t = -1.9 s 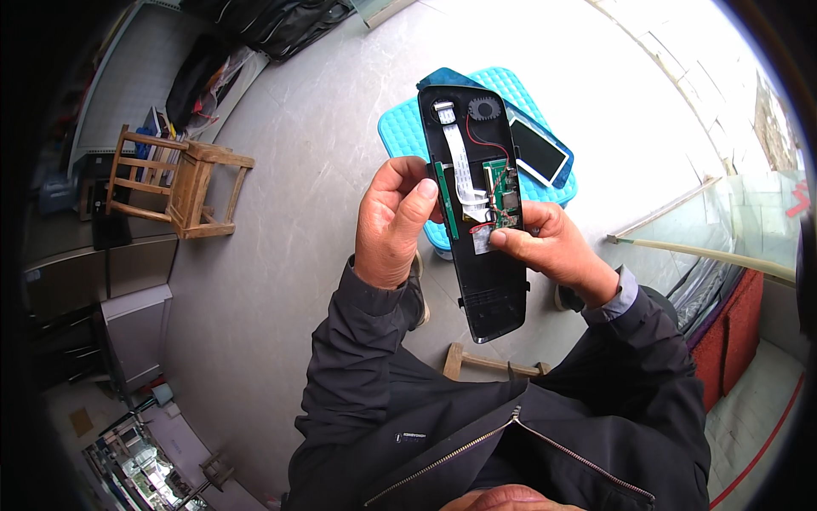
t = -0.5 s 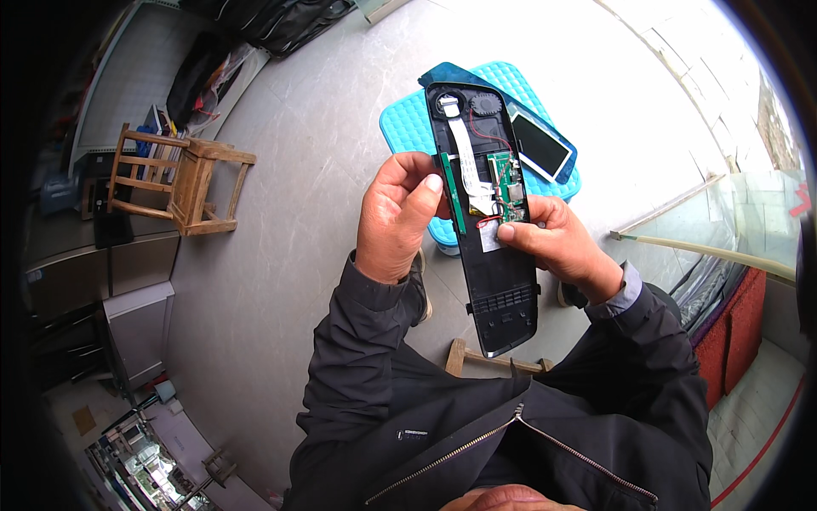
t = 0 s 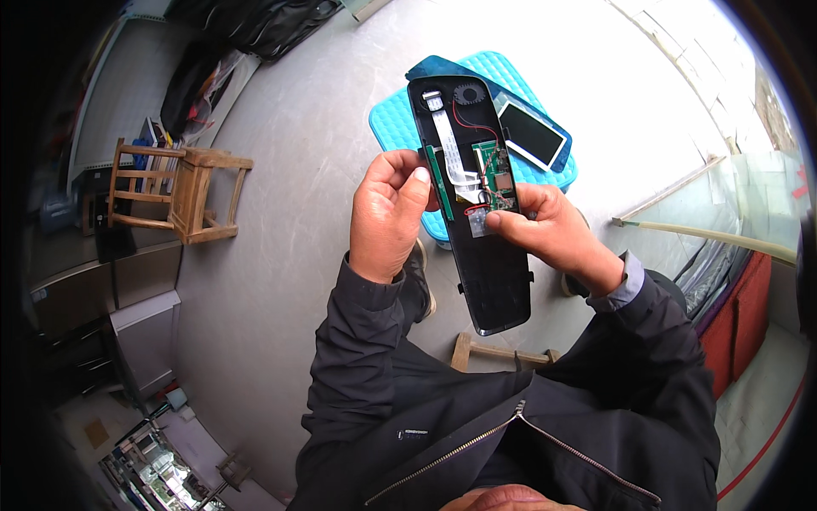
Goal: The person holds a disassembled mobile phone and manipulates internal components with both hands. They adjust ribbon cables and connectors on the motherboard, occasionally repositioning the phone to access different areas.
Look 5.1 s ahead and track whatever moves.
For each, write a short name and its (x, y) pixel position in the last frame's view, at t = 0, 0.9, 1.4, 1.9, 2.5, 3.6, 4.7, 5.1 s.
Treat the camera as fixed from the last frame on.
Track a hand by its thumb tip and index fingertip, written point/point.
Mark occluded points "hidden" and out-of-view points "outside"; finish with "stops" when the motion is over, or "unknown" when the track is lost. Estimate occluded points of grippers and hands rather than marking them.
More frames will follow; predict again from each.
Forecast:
long black device housing with circuit boards: (474, 201) (473, 215) (471, 212) (470, 207) (476, 199) (481, 156) (517, 155) (514, 159)
small clear-handled screwdriver: hidden hidden hidden hidden hidden (556, 76) (504, 73) (495, 78)
left hand: (421, 169)/(425, 162) (432, 171)/(426, 176) (426, 166)/(434, 171) (424, 183)/(433, 165) (439, 189)/(445, 164) (448, 130)/(467, 137) (496, 132)/(500, 140) (494, 133)/(498, 142)
right hand: (488, 219)/(478, 218) (482, 217)/(478, 222) (482, 213)/(473, 216) (487, 216)/(471, 219) (494, 210)/(479, 204) (555, 72)/(493, 43) (492, 81)/(496, 39) (486, 84)/(490, 41)

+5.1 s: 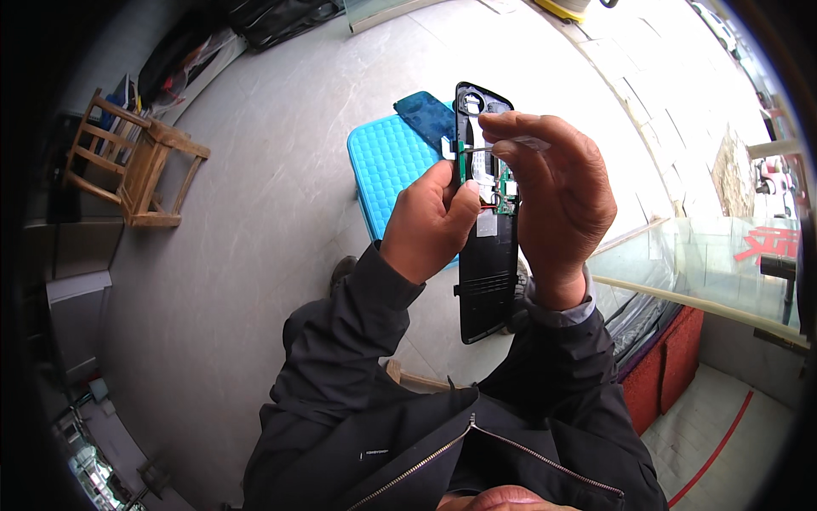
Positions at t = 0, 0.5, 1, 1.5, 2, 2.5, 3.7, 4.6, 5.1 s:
long black device housing with circuit boards: (486, 211) (486, 210) (478, 208) (472, 219) (460, 225) (456, 231) (462, 225) (451, 230) (451, 228)
small clear-handled screwdriver: (506, 146) (505, 146) (498, 145) (484, 144) (479, 156) (476, 162) (485, 161) (466, 163) (467, 162)
left hand: (475, 185)/(474, 192) (475, 186)/(474, 190) (472, 181)/(467, 185) (460, 191)/(461, 195) (450, 195)/(448, 202) (448, 201)/(444, 208) (454, 197)/(455, 196) (444, 199)/(444, 201) (445, 199)/(444, 202)
right hand: (493, 147)/(515, 114) (492, 148)/(514, 114) (478, 147)/(503, 114) (487, 143)/(482, 97) (485, 157)/(488, 112) (478, 168)/(476, 119) (488, 164)/(492, 118) (475, 167)/(465, 121) (478, 162)/(464, 118)

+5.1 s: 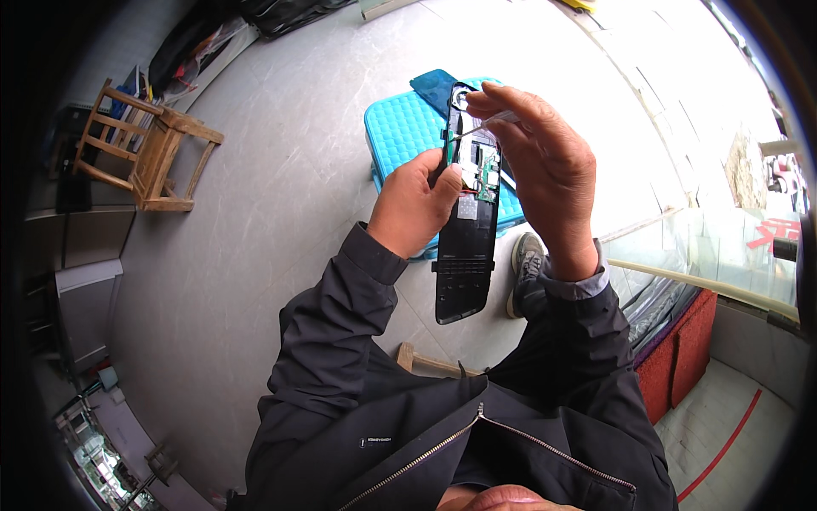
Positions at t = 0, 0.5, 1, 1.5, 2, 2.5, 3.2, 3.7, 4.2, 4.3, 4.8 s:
long black device housing with circuit boards: (468, 198) (469, 198) (473, 202) (472, 203) (471, 206) (407, 162) (424, 167) (461, 176) (465, 181) stops
small clear-handled screwdriver: (485, 124) hidden hidden hidden hidden hidden hidden (518, 164) hidden hidden hidden
left hand: (462, 168)/(461, 173) (461, 166)/(462, 175) (469, 171)/(470, 174) (466, 176)/(466, 177) (467, 181)/(465, 175) (392, 132)/(393, 143) (408, 138)/(406, 152) (440, 148)/(459, 146) stops
right hand: (496, 126)/(481, 81) (523, 121)/(511, 86) (475, 152)/(475, 143) (471, 153)/(476, 149) (471, 156)/(476, 149) (496, 172)/(499, 170) (496, 168)/(486, 156) (552, 152)/(541, 110) (460, 170)/(460, 139) stops

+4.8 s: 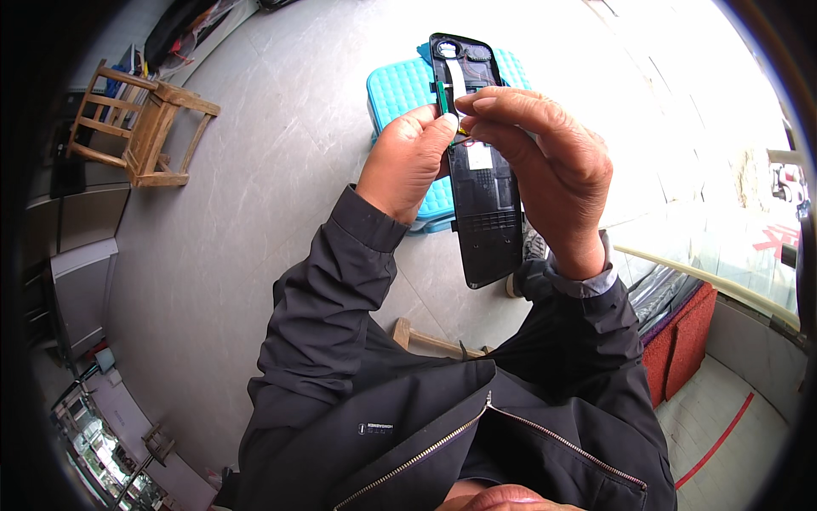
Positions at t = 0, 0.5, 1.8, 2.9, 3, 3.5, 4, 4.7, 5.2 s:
right hand: (474, 135)/(475, 102) (484, 133)/(474, 103) (467, 141)/(457, 95) (469, 141)/(464, 93) (469, 142)/(463, 92) (471, 136)/(464, 93) (475, 131)/(469, 84) (484, 132)/(474, 95) (485, 125)/(474, 88)

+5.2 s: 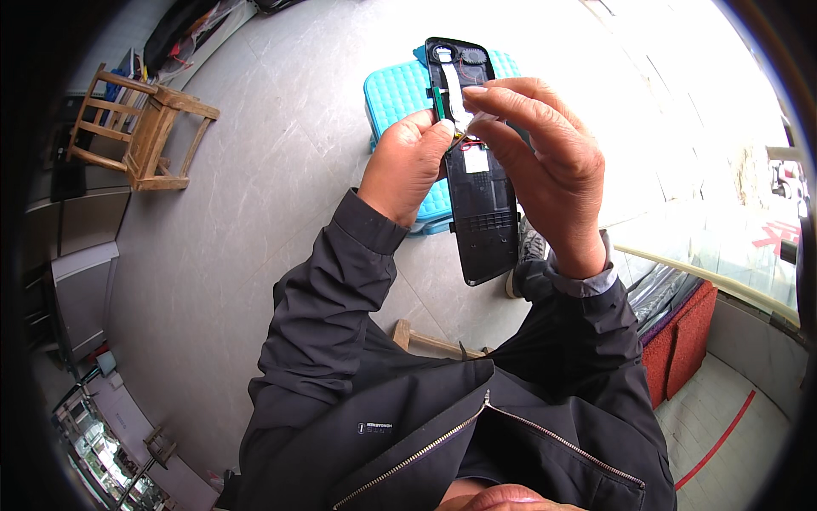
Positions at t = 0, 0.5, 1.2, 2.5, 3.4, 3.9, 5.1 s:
left hand: (452, 125)/(464, 121) (448, 117)/(467, 123) (449, 117)/(468, 123) (440, 116)/(460, 114) stops
right hand: (479, 127)/(467, 91) (498, 126)/(465, 90) (494, 122)/(460, 98) (465, 162)/(469, 156) (464, 156)/(470, 150) (463, 165)/(470, 162) (485, 152)/(483, 142)

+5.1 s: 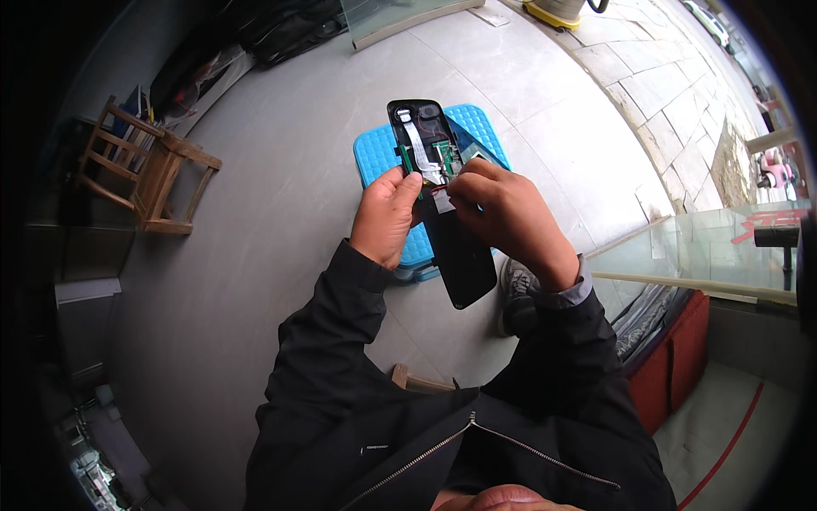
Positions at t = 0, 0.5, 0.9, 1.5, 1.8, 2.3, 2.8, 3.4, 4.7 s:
long black device housing with circuit boards: (442, 198) (441, 196) (439, 195) (361, 157) (361, 157) (388, 168) (430, 184) (436, 179) (437, 179)
left hand: (416, 173)/(432, 171) (419, 173)/(435, 167) (418, 173)/(434, 168) (326, 140)/(338, 130) (321, 139)/(335, 131) (353, 145)/(369, 137) (409, 165)/(427, 160) (420, 171)/(438, 160) (420, 173)/(437, 161)
right hand: (458, 201)/(456, 193) (440, 212)/(442, 209) (437, 206)/(436, 202) (470, 214)/(472, 212) (471, 216)/(470, 211) (465, 189)/(469, 184) (433, 201)/(433, 189) (431, 190)/(433, 190) (433, 192)/(436, 192)

